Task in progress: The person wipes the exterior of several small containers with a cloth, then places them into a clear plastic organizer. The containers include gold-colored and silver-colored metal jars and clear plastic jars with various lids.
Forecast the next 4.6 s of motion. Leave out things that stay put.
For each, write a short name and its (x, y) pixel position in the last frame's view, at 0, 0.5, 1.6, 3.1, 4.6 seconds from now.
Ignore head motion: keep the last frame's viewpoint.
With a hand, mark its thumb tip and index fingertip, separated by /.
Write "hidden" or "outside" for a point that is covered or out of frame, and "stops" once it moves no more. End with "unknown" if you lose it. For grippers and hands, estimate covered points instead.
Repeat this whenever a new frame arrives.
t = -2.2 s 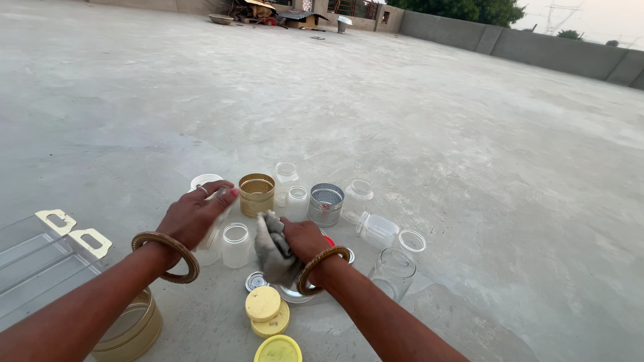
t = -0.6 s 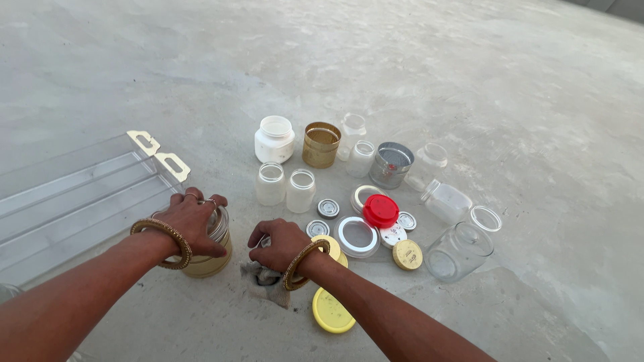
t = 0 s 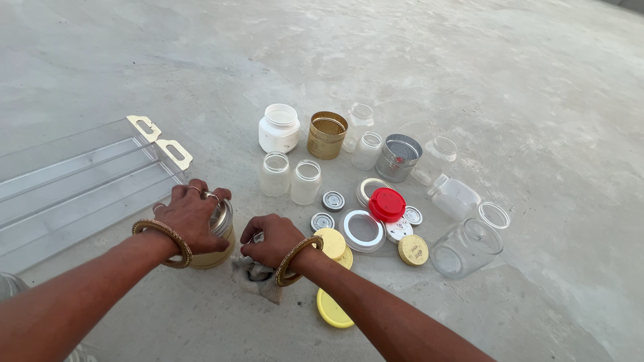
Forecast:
grey wiping cloth: (256, 277) (238, 268) (153, 239) (197, 264) (239, 266)
hammered gold jar: (209, 247) (209, 247) (199, 244) (222, 191) (255, 198)
clear lid with gold ring: (209, 217) (209, 215) (193, 220) (255, 171) (292, 172)
left hand: (223, 251)/(227, 198) (219, 257)/(227, 191) (145, 231)/(143, 215) (179, 172)/(225, 204) (216, 178)/(267, 180)
right hand: (245, 252)/(248, 244) (229, 235)/(234, 231) (187, 207)/(210, 203) (227, 208)/(247, 133) (275, 210)/(268, 133)

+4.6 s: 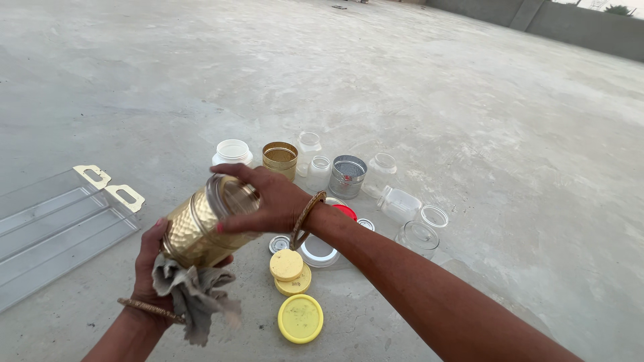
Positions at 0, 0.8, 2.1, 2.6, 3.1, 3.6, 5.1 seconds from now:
grey wiping cloth: (195, 296) (181, 234) (160, 259) (157, 260) (147, 262) (131, 273) (79, 295)
hammered gold jar: (204, 228) (203, 171) (185, 196) (175, 193) (162, 195) (153, 208) (99, 218)
clear lid with gold ring: (234, 198) (233, 147) (216, 180) (210, 175) (196, 175) (185, 192) (133, 200)
left hand: (162, 214)/(216, 210) (168, 149)/(216, 175) (144, 172)/(197, 188) (136, 174)/(181, 180) (115, 176)/(166, 182) (112, 182)/(165, 194) (48, 194)/(118, 199)
right hand: (220, 235)/(208, 167) (234, 195)/(202, 109) (228, 232)/(180, 139) (194, 212)/(183, 138) (168, 189)/(201, 138) (198, 233)/(146, 163) (142, 247)/(84, 168)

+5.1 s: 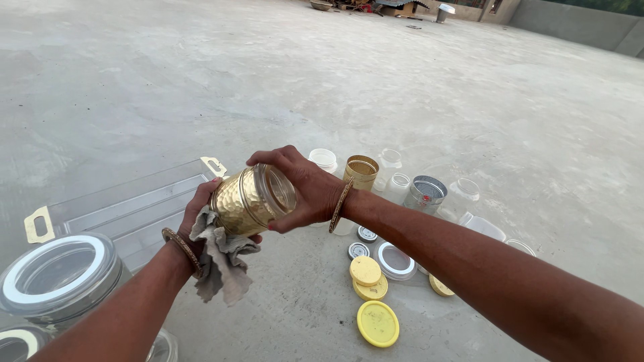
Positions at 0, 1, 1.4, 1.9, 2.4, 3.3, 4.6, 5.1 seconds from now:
grey wiping cloth: (220, 257) (224, 262) (239, 263) (237, 263) (255, 264) (252, 266) (197, 248) (81, 215)
hammered gold jar: (245, 200) (243, 203) (257, 204) (255, 205) (276, 208) (274, 210) (254, 231) (197, 221)
clear lid with gold ring: (275, 190) (269, 188) (288, 190) (281, 188) (295, 186) (287, 187) (259, 200) (210, 190)
left hand: (215, 176)/(252, 187) (217, 179)/(254, 195) (224, 186)/(256, 193) (228, 186)/(263, 198) (244, 192)/(271, 200) (245, 198)/(285, 205) (223, 206)/(211, 212) (142, 178)/(130, 173)
right hand: (273, 229)/(250, 161) (267, 233)/(245, 156) (259, 206)/(278, 161) (274, 234)/(257, 155) (272, 209)/(285, 163) (279, 224)/(278, 164) (242, 234)/(260, 179) (194, 235)/(210, 158)

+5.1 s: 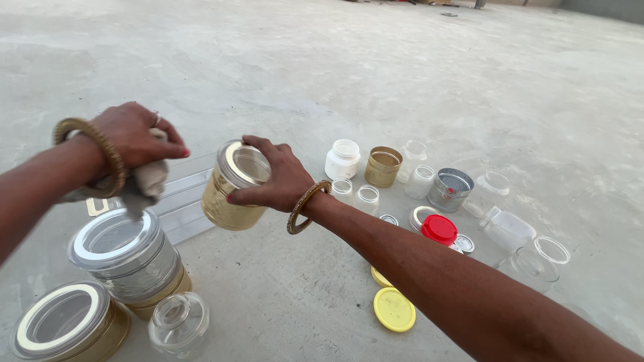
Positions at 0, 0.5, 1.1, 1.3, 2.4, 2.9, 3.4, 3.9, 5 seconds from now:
grey wiping cloth: (141, 183) (46, 213) outside outside outside outside outside outside (226, 168)
hammered gold jar: (234, 191) (160, 166) (25, 201) (10, 224) (60, 300) (66, 297) (68, 307) stops
clear lid with gold ring: (245, 165) (153, 134) outside outside outside outside outside outside hidden
left hand: (189, 154)/(178, 150) (120, 199)/(116, 137) (15, 253)/outside (2, 277)/outside (52, 337)/(17, 302) (57, 344)/(23, 312) (32, 354)/outside outside (212, 127)/(210, 123)
right hand: (232, 203)/(246, 138) (145, 184)/(156, 98) outside outside (8, 348)/outside (12, 351)/outside outside outside (256, 105)/(271, 119)

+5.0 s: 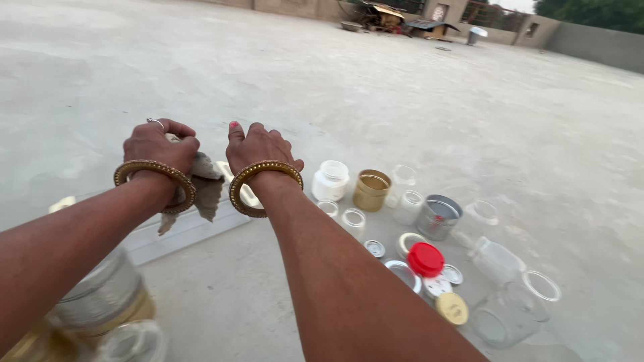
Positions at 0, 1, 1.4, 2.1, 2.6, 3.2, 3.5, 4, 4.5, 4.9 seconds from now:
grey wiping cloth: (201, 186) (388, 203) (412, 218) (467, 216) (464, 207) (430, 208) (432, 204) (448, 192) (442, 168) (405, 178)
hammered gold jar: (371, 190) (371, 190) (371, 190) (371, 190) (371, 190) (373, 184) (376, 186) (389, 178) (369, 196) (352, 211)
left hand: (189, 143)/(188, 140) (367, 167)/(369, 176) (389, 187)/(406, 203) (435, 214)/(430, 207) (413, 195)/(417, 181) (399, 198)/(393, 191) (390, 192)/(390, 189) (403, 162)/(399, 159) (393, 166)/(380, 172) (379, 168)/(374, 173)
right hand: (235, 125)/(251, 139) (395, 197)/(393, 186) (413, 205)/(410, 202) (473, 214)/(464, 207) (472, 201)/(464, 198) (436, 201)/(429, 200) (439, 197)/(432, 196) (459, 183)/(449, 182) (454, 150)/(447, 160) (415, 172)/(430, 154)

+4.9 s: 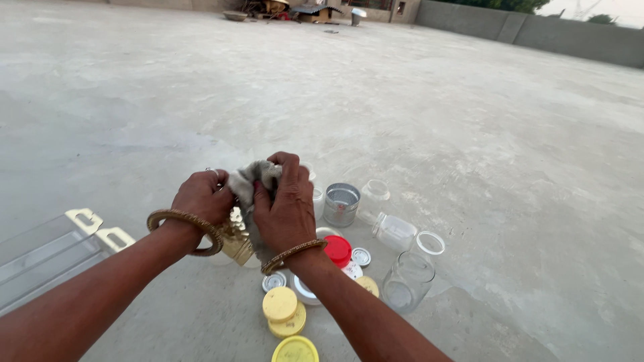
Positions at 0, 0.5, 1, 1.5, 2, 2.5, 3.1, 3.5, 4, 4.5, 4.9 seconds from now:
grey wiping cloth: (252, 196) (213, 239) (243, 218) (235, 201) (244, 232) (259, 210) (211, 249) (222, 226) (277, 220) (217, 238) (266, 226)
hammered gold jar: (234, 233) (235, 244) (235, 256) (226, 256) (234, 238) (233, 255) (224, 267) (218, 276) (240, 258) (224, 234) (241, 247)
left hand: (236, 185)/(236, 191) (214, 186)/(222, 206) (228, 199)/(231, 220) (221, 193)/(217, 210) (213, 193)/(222, 210) (233, 190)/(226, 226) (191, 199)/(189, 226) (207, 197)/(209, 238) (238, 197)/(229, 232) (189, 163)/(198, 213) (212, 174)/(211, 222)
right hand: (260, 186)/(273, 162) (206, 253)/(222, 202) (260, 195)/(250, 205) (248, 213)/(237, 193) (224, 268)/(227, 226) (265, 207)/(251, 234) (208, 286)/(205, 247) (224, 226)/(234, 210) (271, 227)/(260, 234) (212, 290)/(207, 244) (277, 212)/(249, 228)

